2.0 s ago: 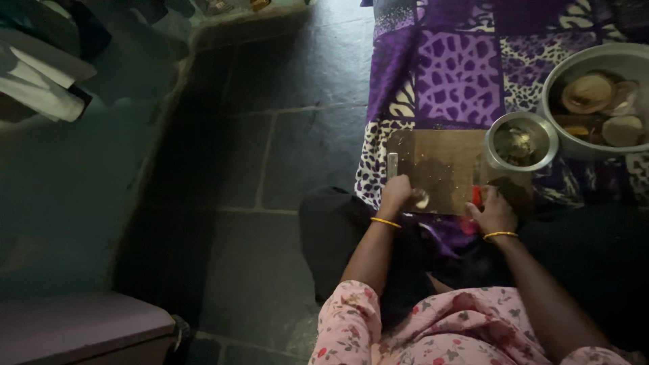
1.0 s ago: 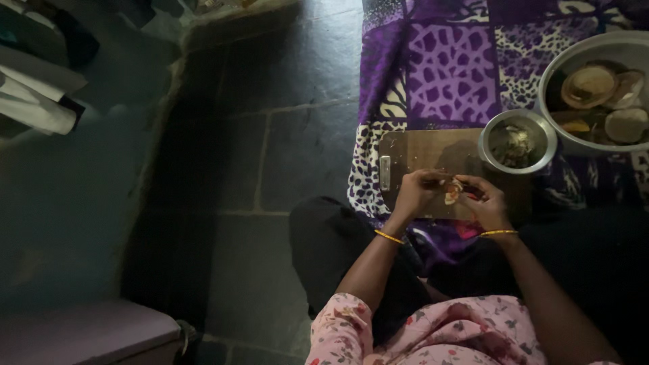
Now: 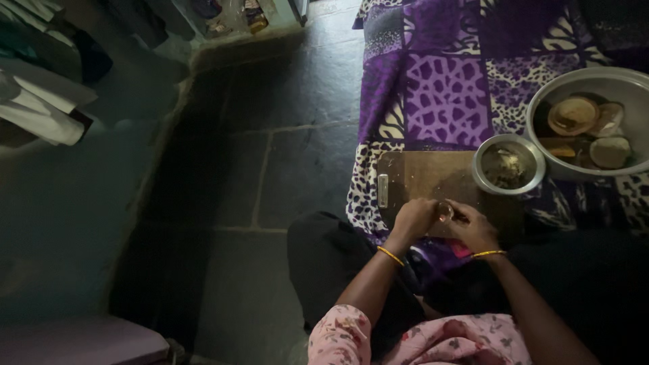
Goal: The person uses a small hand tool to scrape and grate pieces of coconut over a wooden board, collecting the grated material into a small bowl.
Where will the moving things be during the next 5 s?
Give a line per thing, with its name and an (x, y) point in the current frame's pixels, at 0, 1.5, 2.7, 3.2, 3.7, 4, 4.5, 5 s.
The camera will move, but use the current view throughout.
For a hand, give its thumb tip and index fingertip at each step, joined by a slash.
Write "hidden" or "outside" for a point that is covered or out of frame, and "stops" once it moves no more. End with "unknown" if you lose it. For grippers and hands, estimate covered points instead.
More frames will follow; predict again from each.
small pale coconut piece: (446, 211) (457, 211) (458, 204) (454, 205) (452, 203) (448, 203) (454, 208) (469, 212)
left hand: (436, 212)/(436, 212) (453, 215)/(441, 210) (454, 214)/(447, 202) (450, 212)/(447, 199) (443, 208)/(449, 192) (441, 196)/(450, 193) (449, 211)/(452, 198) (453, 219)/(457, 208)
right hand: (444, 217)/(447, 200) (457, 207)/(461, 201) (459, 205)/(462, 196) (458, 210)/(461, 201) (456, 212)/(458, 192) (457, 220)/(456, 195) (461, 209)/(458, 194) (461, 217)/(463, 202)

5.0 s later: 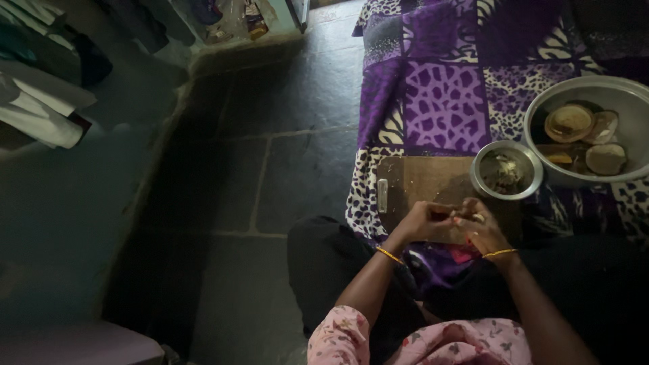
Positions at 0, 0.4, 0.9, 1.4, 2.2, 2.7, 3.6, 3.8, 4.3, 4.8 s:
small pale coconut piece: (467, 216) (462, 216) (459, 214) (454, 218) stops
left hand: (452, 223)/(456, 212) (427, 209)/(430, 193) (423, 208)/(424, 194) (444, 210)/(443, 208) (442, 214)/(441, 210) (442, 206)/(443, 205) (443, 211)/(442, 210) (444, 213)/(437, 209) (441, 214)/(438, 210) (439, 208)/(435, 206)
right hand: (459, 221)/(462, 206) (457, 214)/(454, 203) (452, 213)/(452, 209) (447, 214)/(445, 210) (449, 216)/(449, 211) (452, 209)/(451, 206) (450, 214)/(452, 205) (449, 215)/(451, 207) (447, 219)/(449, 213) (447, 217)/(447, 207)

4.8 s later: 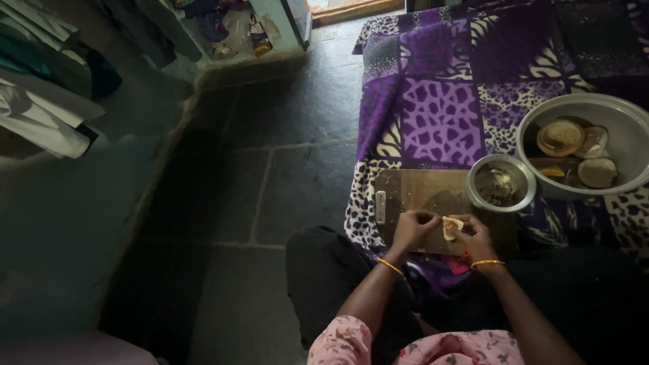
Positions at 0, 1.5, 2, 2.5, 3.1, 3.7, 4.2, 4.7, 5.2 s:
left hand: (439, 219)/(435, 216) (446, 220)/(442, 217) (444, 221)/(441, 217) (435, 220)/(431, 218) (424, 213)/(417, 214) (441, 218)/(438, 214) (440, 222)/(437, 217) (440, 220)/(438, 215) (439, 223)/(436, 221)

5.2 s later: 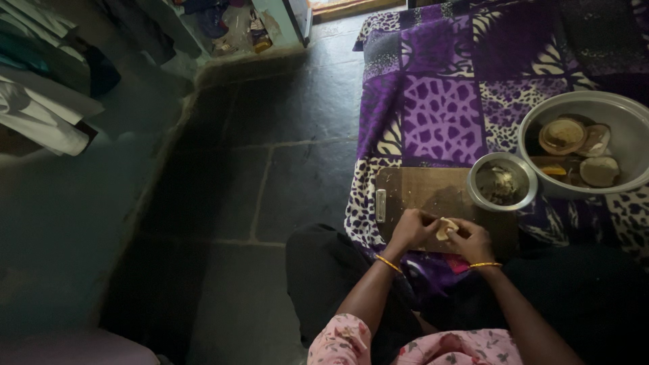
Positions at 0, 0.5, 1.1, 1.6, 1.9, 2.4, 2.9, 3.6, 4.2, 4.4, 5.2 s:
left hand: (440, 222)/(437, 220) (439, 222)/(436, 219) (422, 213)/(415, 214) (446, 223)/(441, 222) (443, 223)/(441, 220) (441, 223)/(436, 221) (415, 208)/(407, 210) (446, 222)/(441, 217) (442, 223)/(440, 221) (441, 222)/(439, 219) (429, 217)/(420, 215)
right hand: (448, 232)/(448, 220) (441, 231)/(443, 219) (452, 220)/(451, 211) (450, 223)/(448, 214) (449, 224)/(447, 215) (446, 227)/(448, 216) (453, 221)/(452, 213) (449, 223)/(449, 214) (448, 228)/(448, 220) (446, 227)/(449, 220) (453, 219)/(451, 212)

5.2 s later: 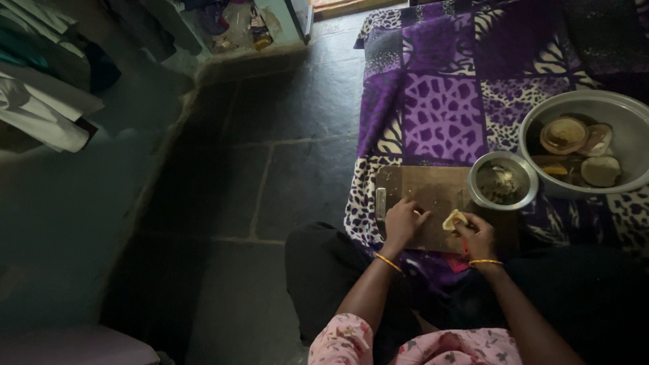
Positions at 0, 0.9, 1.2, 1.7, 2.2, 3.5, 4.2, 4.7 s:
small pale coconut piece: (454, 220) (447, 225) (447, 225) (468, 210) (457, 215) (449, 225) (446, 224) (450, 220)
left hand: (429, 215)/(420, 213) (443, 219)/(443, 216) (440, 217)/(436, 216) (424, 209)/(419, 203) (451, 225)/(448, 211) (447, 216)/(446, 212) (437, 212)/(433, 210) (425, 215)/(422, 207)
right hand: (453, 217)/(452, 210) (446, 225)/(445, 217) (445, 225)/(446, 217) (467, 212)/(470, 199) (457, 217)/(458, 206) (453, 219)/(454, 210) stops

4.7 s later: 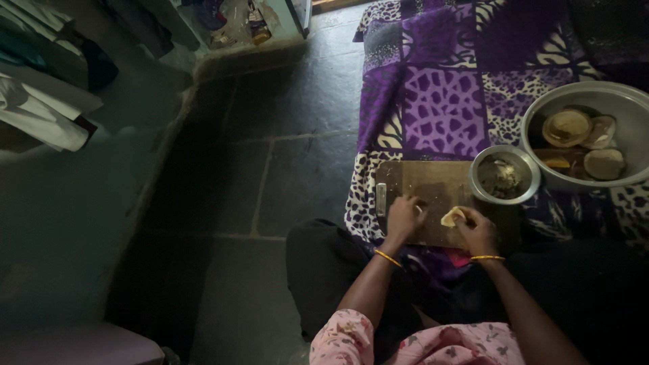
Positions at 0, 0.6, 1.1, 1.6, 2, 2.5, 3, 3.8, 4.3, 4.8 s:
small pale coconut piece: (452, 216) (448, 213) (446, 214) (437, 225) (442, 265) (446, 259) hidden hidden hidden (456, 244)
left hand: (427, 211)/(423, 203) (443, 213)/(443, 209) (439, 214)/(442, 208) (433, 199)/(448, 210) (430, 208)/(447, 217) (422, 205)/(437, 206) (469, 216)/(469, 209) (461, 210)/(460, 205) (458, 208)/(459, 206) (429, 201)/(453, 210)
right hand: (454, 214)/(457, 207) (452, 214)/(453, 209) (451, 219)/(450, 213) (439, 231)/(448, 226) (439, 228)/(441, 218) (449, 230)/(428, 235) (436, 238)/(435, 224) (433, 235)/(442, 234) (434, 225)/(434, 223) (451, 216)/(448, 207)

